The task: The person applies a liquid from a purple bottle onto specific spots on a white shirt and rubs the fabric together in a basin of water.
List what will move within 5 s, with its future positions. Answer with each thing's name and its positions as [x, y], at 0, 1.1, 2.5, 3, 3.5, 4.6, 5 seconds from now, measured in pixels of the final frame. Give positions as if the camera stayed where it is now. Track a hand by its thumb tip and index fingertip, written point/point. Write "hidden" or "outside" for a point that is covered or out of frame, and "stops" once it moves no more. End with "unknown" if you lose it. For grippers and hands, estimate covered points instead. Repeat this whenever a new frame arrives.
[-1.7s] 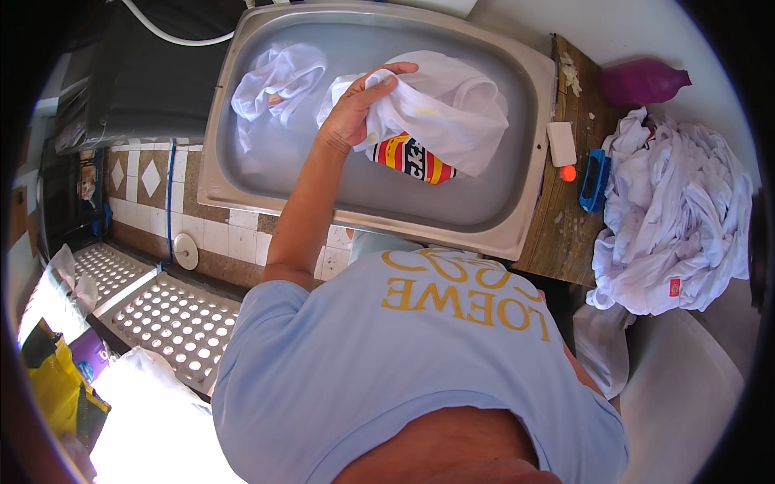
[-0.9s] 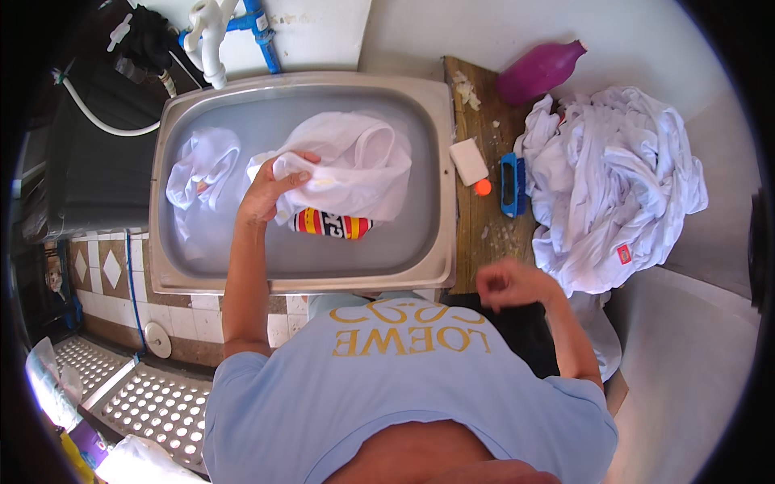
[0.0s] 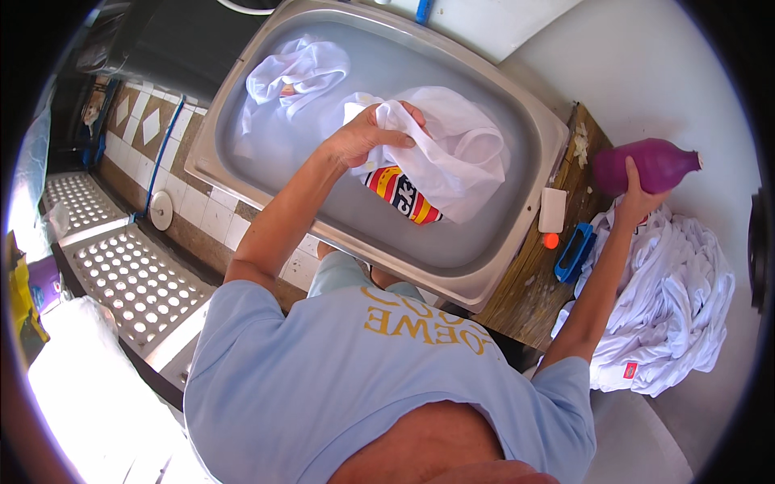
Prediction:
purple bottle: [644, 167] [465, 155] [457, 142] [572, 170] [642, 164] [639, 154] [639, 154]
white Dickies shirt with yellow stains: [430, 157] [399, 162] [414, 166] [440, 145] [434, 141] [431, 143] [440, 144]
left hand: [412, 146]/[422, 123] [402, 110]/[408, 97] [404, 107]/[414, 93] [450, 95]/[456, 81] [435, 80]/[447, 76] [474, 64]/[473, 63] [393, 100]/[391, 106]
right hand: [629, 157]/[662, 164] [472, 187]/[494, 128] [466, 182]/[488, 126] [547, 178]/[590, 158] [632, 147]/[662, 171] [485, 126]/[473, 109] [519, 137]/[515, 107]

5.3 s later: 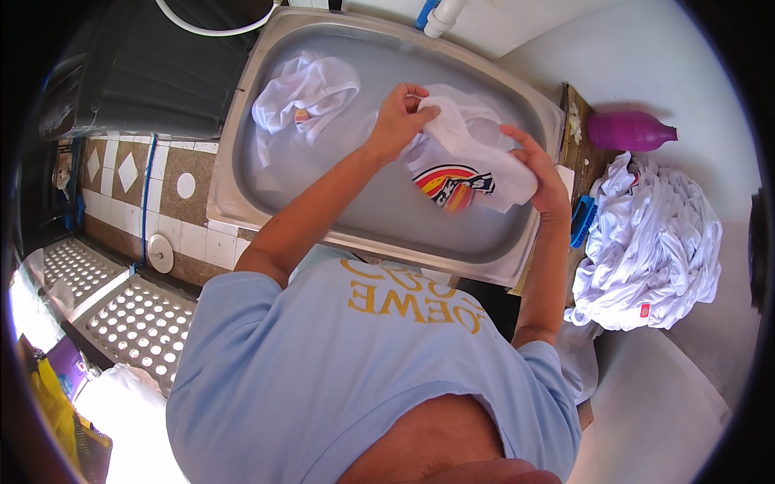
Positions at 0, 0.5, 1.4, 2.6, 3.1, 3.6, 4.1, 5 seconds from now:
purple bottle: [628, 132] [628, 132] [628, 132] [618, 132] [488, 142] [482, 141] [482, 143] [541, 146]
white Dickies shirt with yellow stains: [463, 151] [451, 148] [457, 141] [445, 140] [432, 145] [430, 148] [433, 152] [438, 137]
left hand: [439, 108]/[429, 96] [430, 84]/[439, 68] [421, 76]/[453, 95] [422, 106]/[423, 91] [413, 89]/[418, 88] [419, 88]/[426, 92] [430, 100]/[435, 105] [388, 75]/[408, 74]
right hand: [530, 156]/[505, 133] [463, 109]/[461, 93] [632, 153]/[666, 185] [607, 144]/[624, 122] [490, 168]/[495, 103] [485, 162]/[488, 108] [483, 164]/[489, 110] [527, 166]/[563, 118]

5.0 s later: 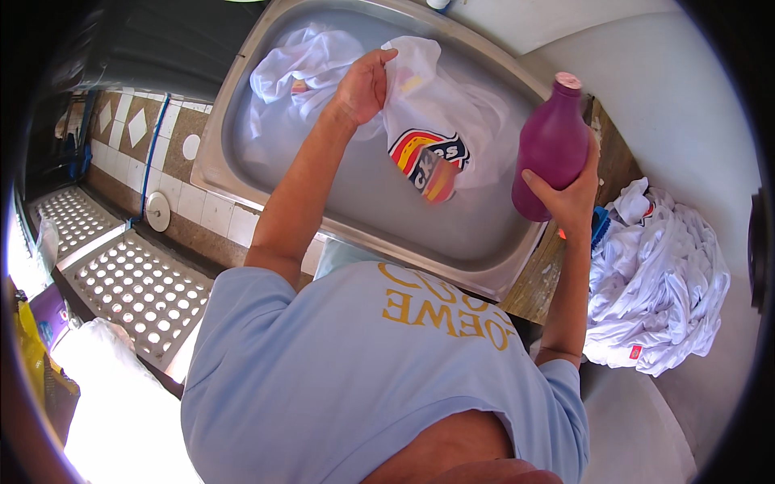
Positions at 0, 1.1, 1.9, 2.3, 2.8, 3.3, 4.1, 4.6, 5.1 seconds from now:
purple bottle: [551, 151] [480, 122] [497, 123] [647, 180] [655, 182] [655, 201] stops
white Dickies shirt with yellow stains: [438, 127] [422, 128] [424, 123] [435, 123] [438, 119] [442, 122] [435, 123] [432, 123] [410, 118]
left hand: [391, 53]/[414, 55] [393, 43]/[417, 51] [385, 36]/[414, 46] [378, 29]/[417, 45] [367, 26]/[414, 45] [362, 25]/[406, 43] [294, 19]/[387, 26] [173, 20]/outside [294, 2]/[366, 7]
right hand: [531, 171]/[580, 125] [489, 148]/[496, 87] [493, 143]/[522, 87] [636, 172]/[672, 172] [650, 166]/[676, 185] [641, 180]/[670, 204] [509, 120]/[511, 120] [514, 78]/[505, 76] [473, 55]/[462, 49]

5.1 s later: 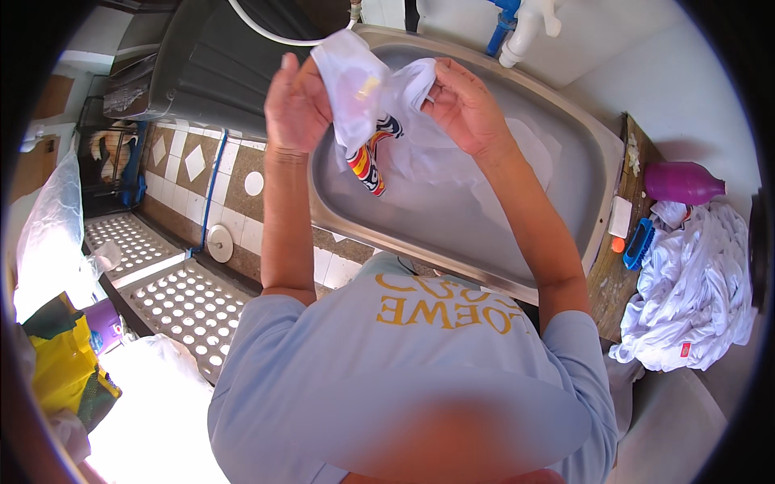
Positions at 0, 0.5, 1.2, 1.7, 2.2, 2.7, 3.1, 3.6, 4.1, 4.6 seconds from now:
white Dickies shirt with yellow stains: [400, 133] [404, 140] [408, 147] [403, 140] [424, 141] [421, 144] [420, 145] [413, 135] [407, 141] [404, 131]
left hand: [282, 55]/[346, 46] [331, 102]/[358, 94] [378, 114]/[376, 97] [362, 104]/[368, 104] [407, 111]/[402, 105] [506, 200]/[510, 198] [497, 202]/[495, 202] [472, 155]/[473, 155] [378, 78]/[377, 82] [364, 54]/[371, 57]
right hand: [443, 65]/[432, 62] [471, 99]/[469, 93] [379, 76]/[376, 89] [455, 65]/[443, 69] [513, 93]/[505, 84] [550, 172]/[553, 169] [556, 175]/[556, 178] [508, 136]/[509, 130] [450, 117]/[452, 114] [484, 125]/[483, 126]

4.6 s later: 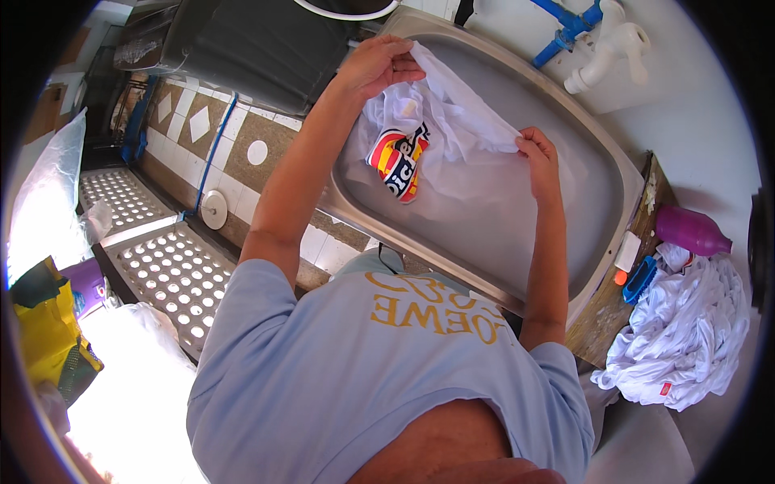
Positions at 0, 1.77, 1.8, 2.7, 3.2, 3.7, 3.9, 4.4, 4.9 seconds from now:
white Dickies shirt with yellow stains: [438, 131] [440, 145] [440, 145] [433, 125] [448, 113] [463, 119] [460, 118] [461, 124] [445, 140]
left hand: [412, 42]/[418, 47] [392, 133]/[392, 109] [394, 135]/[394, 109] [486, 175]/[481, 125] [479, 170]/[482, 127] [407, 167]/[412, 155] [404, 166]/[410, 158] [398, 161]/[400, 154] [404, 125]/[411, 112]
right hand: [519, 139]/[516, 140] [514, 150]/[515, 149] [515, 149]/[517, 147] [506, 112]/[501, 104] [522, 104]/[524, 87] [548, 78]/[543, 69] [550, 74]/[545, 67] [552, 69]/[545, 62] [453, 88]/[454, 69]

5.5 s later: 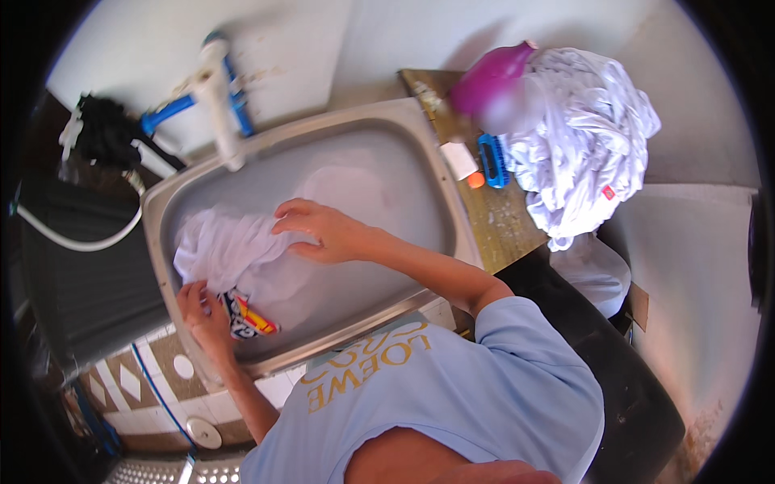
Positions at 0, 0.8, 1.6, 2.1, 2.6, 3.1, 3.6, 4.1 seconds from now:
white Dickies shirt: [587, 91] [626, 89] [615, 94] [641, 88] [683, 81] [670, 227] [635, 316] [586, 390]
left hand: [207, 292]/[204, 280] [423, 173]/[425, 162] [649, 41]/[642, 34] unknown
right hand: [298, 247]/[283, 232] [656, 78]/[652, 70] [663, 144]/[661, 137] [608, 125]/[625, 111] [664, 152]/[692, 150] unknown

